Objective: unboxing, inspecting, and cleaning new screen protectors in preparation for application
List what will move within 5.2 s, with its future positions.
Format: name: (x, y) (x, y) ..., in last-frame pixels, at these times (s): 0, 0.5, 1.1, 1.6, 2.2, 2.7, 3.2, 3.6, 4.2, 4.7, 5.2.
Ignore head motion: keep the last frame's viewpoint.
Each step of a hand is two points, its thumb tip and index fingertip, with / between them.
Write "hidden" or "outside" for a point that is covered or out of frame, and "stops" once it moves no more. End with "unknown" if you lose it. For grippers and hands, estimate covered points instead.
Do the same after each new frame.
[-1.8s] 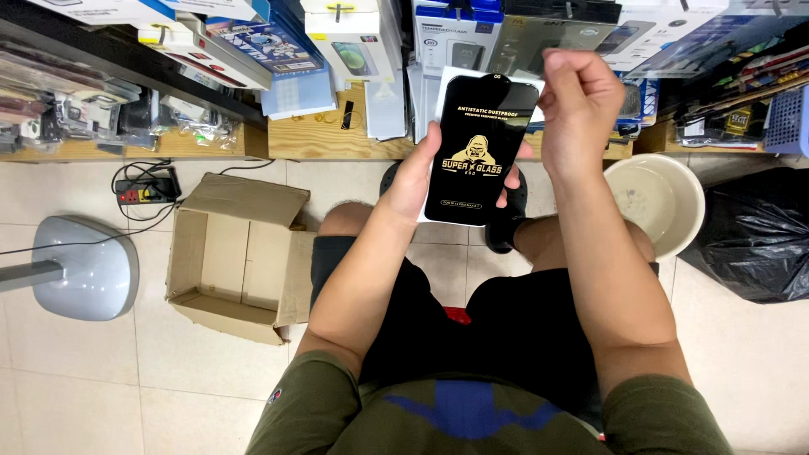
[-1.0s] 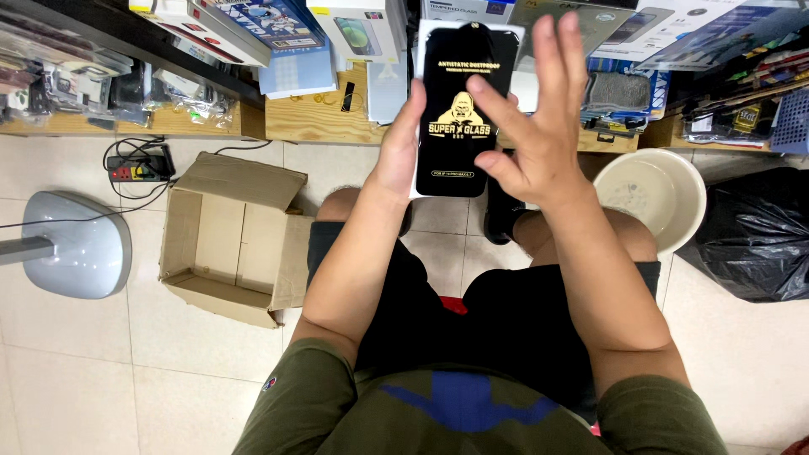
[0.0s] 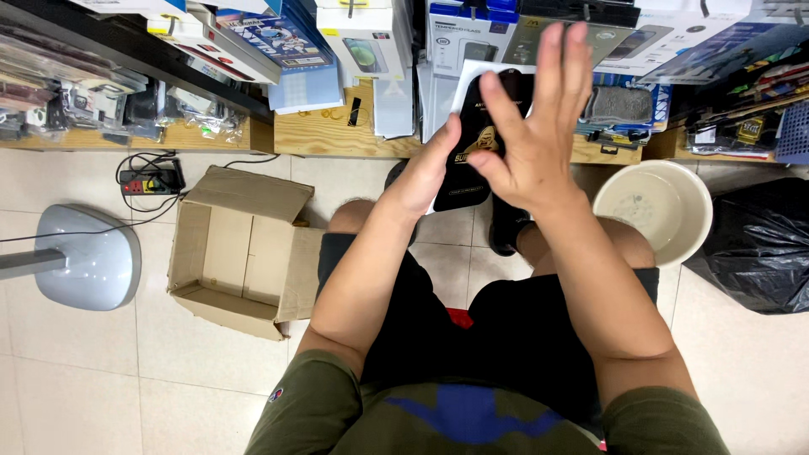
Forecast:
black glass screen protector: (482, 139) (476, 133) (450, 122) (412, 103) (452, 119) (403, 96) (413, 106) (417, 105) (460, 126) (475, 141) (464, 137)
white paper sleeve: (464, 91) (445, 83) (410, 70) (375, 139) (418, 73) (367, 126) (376, 135) (380, 140) (434, 69) (470, 70) (434, 79)
left hand: (453, 115)/(491, 101) (439, 109)/(492, 102) (406, 92)/(469, 86) (358, 75)/(438, 63) (417, 92)/(471, 86) (352, 69)/(430, 58) (362, 76)/(441, 67) (366, 76)/(444, 67) (420, 86)/(478, 79) (452, 108)/(483, 92) (430, 107)/(474, 99)
right hand: (477, 164)/(489, 78) (494, 146)/(496, 61) (442, 193)/(431, 121) (418, 221)/(403, 161) (435, 199)/(425, 129) (402, 232)/(384, 181) (453, 191)/(443, 120) (435, 216)/(410, 155) (452, 197)/(429, 121) (470, 170)/(460, 82) (506, 135)/(507, 52)

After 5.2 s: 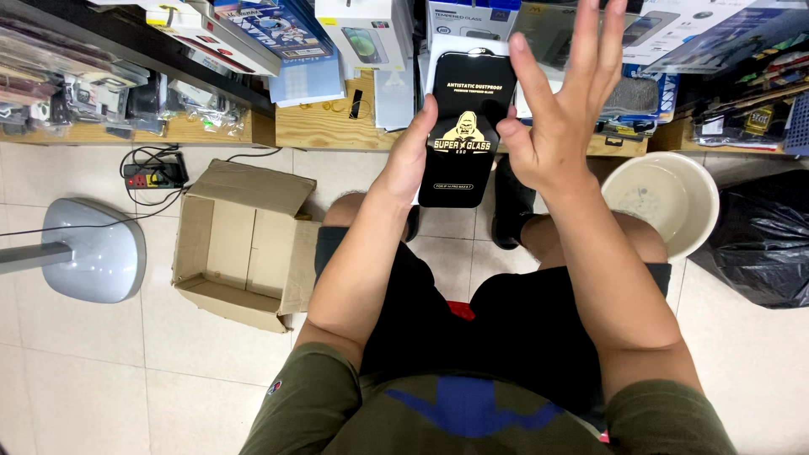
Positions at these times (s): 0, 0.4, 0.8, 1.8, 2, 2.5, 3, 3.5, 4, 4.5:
black glass screen protector: (465, 129) (455, 116) (426, 97) (393, 86) (399, 87) (431, 100) (481, 132) (442, 107) (468, 116) (471, 123)
white paper sleeve: (435, 70) (421, 42) (379, 30) (374, 138) (386, 137) (399, 58) (466, 82) (396, 51) (446, 58) (442, 64)
left hand: (431, 98)/(475, 90) (418, 77)/(481, 84) (382, 63)/(445, 54) (341, 55)/(405, 23) (351, 58)/(415, 32) (404, 69)/(453, 57) (459, 103)/(504, 83) (395, 71)/(457, 64) (436, 85)/(462, 76) (442, 88)/(474, 86)
right hand: (507, 126)/(509, 41) (501, 136)/(498, 49) (483, 160)/(457, 90) (439, 213)/(417, 156) (426, 222)/(405, 168) (444, 204)/(412, 156) (499, 148)/(482, 77) (440, 200)/(417, 134) (454, 177)/(442, 94) (486, 140)/(503, 48)

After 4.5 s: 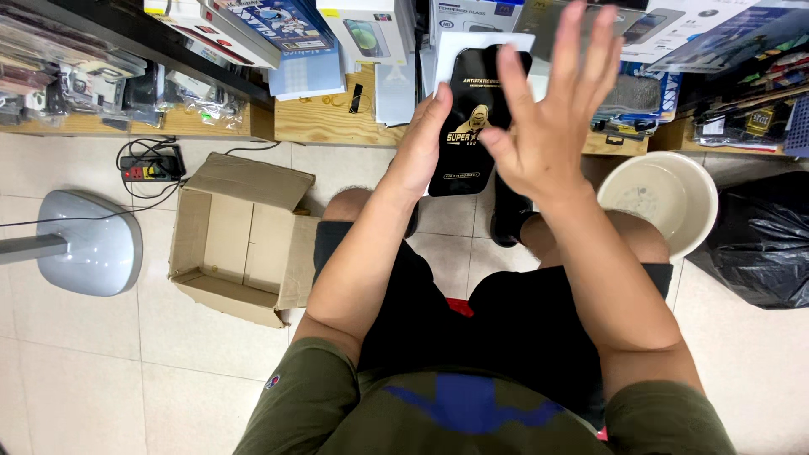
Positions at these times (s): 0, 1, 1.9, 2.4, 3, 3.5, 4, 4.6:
black glass screen protector: (474, 121) (420, 92) (444, 103) (397, 81) (405, 83) (521, 74) (577, 79) (498, 98)
white paper sleeve: (446, 61) (381, 130) (400, 138) (367, 134) (376, 117) (435, 77) (450, 95) (413, 53)
left hand: (446, 86)/(477, 83) (368, 49)/(449, 39) (406, 60)/(473, 62) (336, 38)/(427, 22) (353, 45)/(423, 23) (429, 66)/(455, 50) (439, 70)/(473, 71) (452, 50)/(412, 17)
right hand: (489, 139)/(508, 46) (404, 215)/(388, 161) (462, 161)/(449, 84) (408, 223)/(382, 169) (467, 158)/(464, 94) (514, 98)/(540, 23) (628, 94)/(531, 75) (539, 106)/(466, 92)

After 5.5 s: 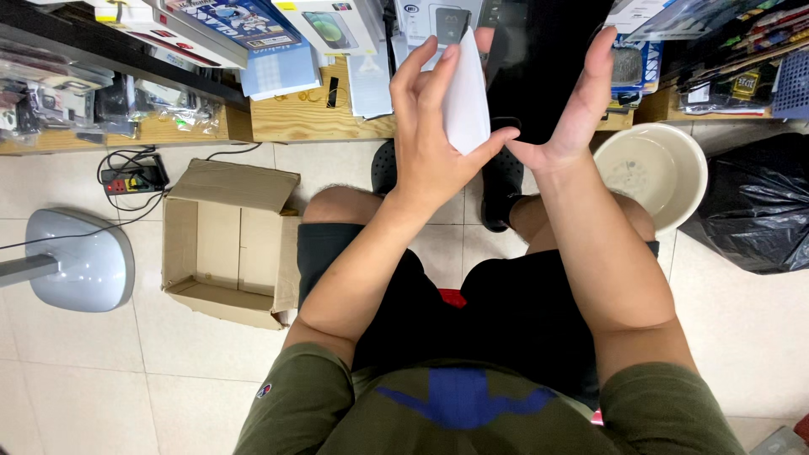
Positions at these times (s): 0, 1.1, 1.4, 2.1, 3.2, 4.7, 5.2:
black glass screen protector: (541, 63) (487, 72) (473, 71) (430, 113) (442, 117) (429, 123) (419, 104)
white paper sleeve: (466, 96) (415, 80) (409, 78) (389, 42) (393, 66) (390, 60) (371, 52)
gray cleaning cloth: (627, 67) (627, 67) (627, 67) (627, 67) (593, 78) (409, 94) (402, 166)
left hand: (518, 130)/(451, 55) (413, 74)/(425, 60) (408, 72)/(421, 75) (386, 81)/(438, 122) (392, 84)/(488, 77) (393, 82)/(451, 68) (377, 74)/(451, 67)
right hand: (609, 38)/(503, 24) (539, 47)/(456, 44) (524, 57)/(437, 68) (473, 84)/(426, 72) (614, 99)/(610, 68) (432, 110)/(416, 91) (418, 165)/(398, 155)

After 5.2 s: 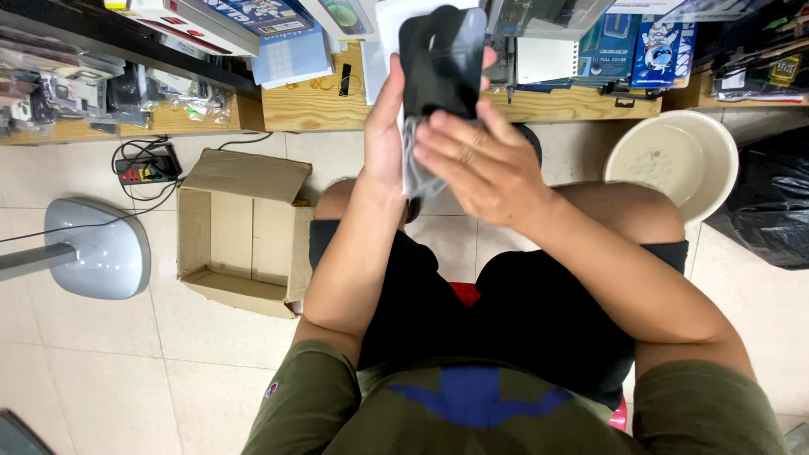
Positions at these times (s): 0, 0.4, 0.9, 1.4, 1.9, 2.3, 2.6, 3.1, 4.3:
black glass screen protector: (441, 91) (462, 125) (453, 134) (394, 76) (445, 103) (406, 81) (445, 97) (456, 140) (442, 65)
white paper sleeve: (391, 35) (449, 23) (419, 52) (361, 107) (396, 42) (333, 32) (394, 41) (435, 53) (390, 35)
gray cleaning cloth: (426, 158) (451, 76) (476, 71) (454, 178) (504, 58) (462, 146) (510, 64) (468, 102) (473, 76)
left hand: (397, 59)/(476, 51) (430, 74)/(474, 47) (428, 77)/(477, 52) (337, 35)/(418, 8) (407, 66)/(465, 39) (350, 53)/(435, 16) (402, 66)/(447, 36) (442, 79)/(481, 75) (396, 45)/(446, 40)
right hand: (438, 156)/(418, 145) (446, 92)/(436, 62) (470, 89)/(462, 60) (465, 166)/(453, 152) (501, 23)/(528, 9) (451, 127)/(478, 115) (502, 45)/(529, 40) (466, 87)/(477, 76) (414, 118)/(419, 91)

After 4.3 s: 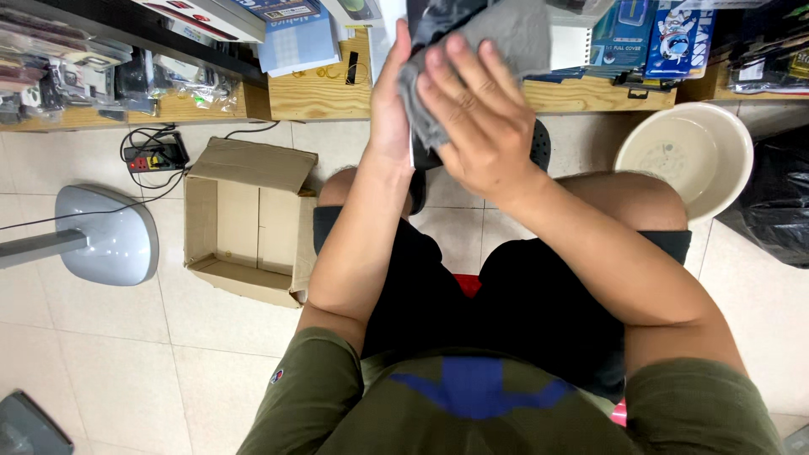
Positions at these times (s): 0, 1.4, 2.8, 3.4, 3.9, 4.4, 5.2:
black glass screen protector: (449, 51) (445, 74) (435, 62) (399, 61) (394, 44) (442, 38) (447, 43)
white paper sleeve: (396, 19) outside outside (296, 28) (293, 30) (390, 33) (408, 91)
gray cleaning cloth: (480, 61) (455, 179) (474, 167) (471, 165) (486, 157) (495, 143) (496, 180)
left hand: (401, 29)/(454, 24) (378, 27)/(491, 4) (362, 27)/outside (319, 77)/outside (320, 58)/outside (401, 29)/outside (368, 18)/outside
right hand: (420, 106)/(425, 78) (445, 162)/(457, 154) (474, 136)/(478, 136) (459, 138)/(474, 131) (462, 124)/(468, 131) (461, 118)/(494, 26) (516, 88)/(473, 51)

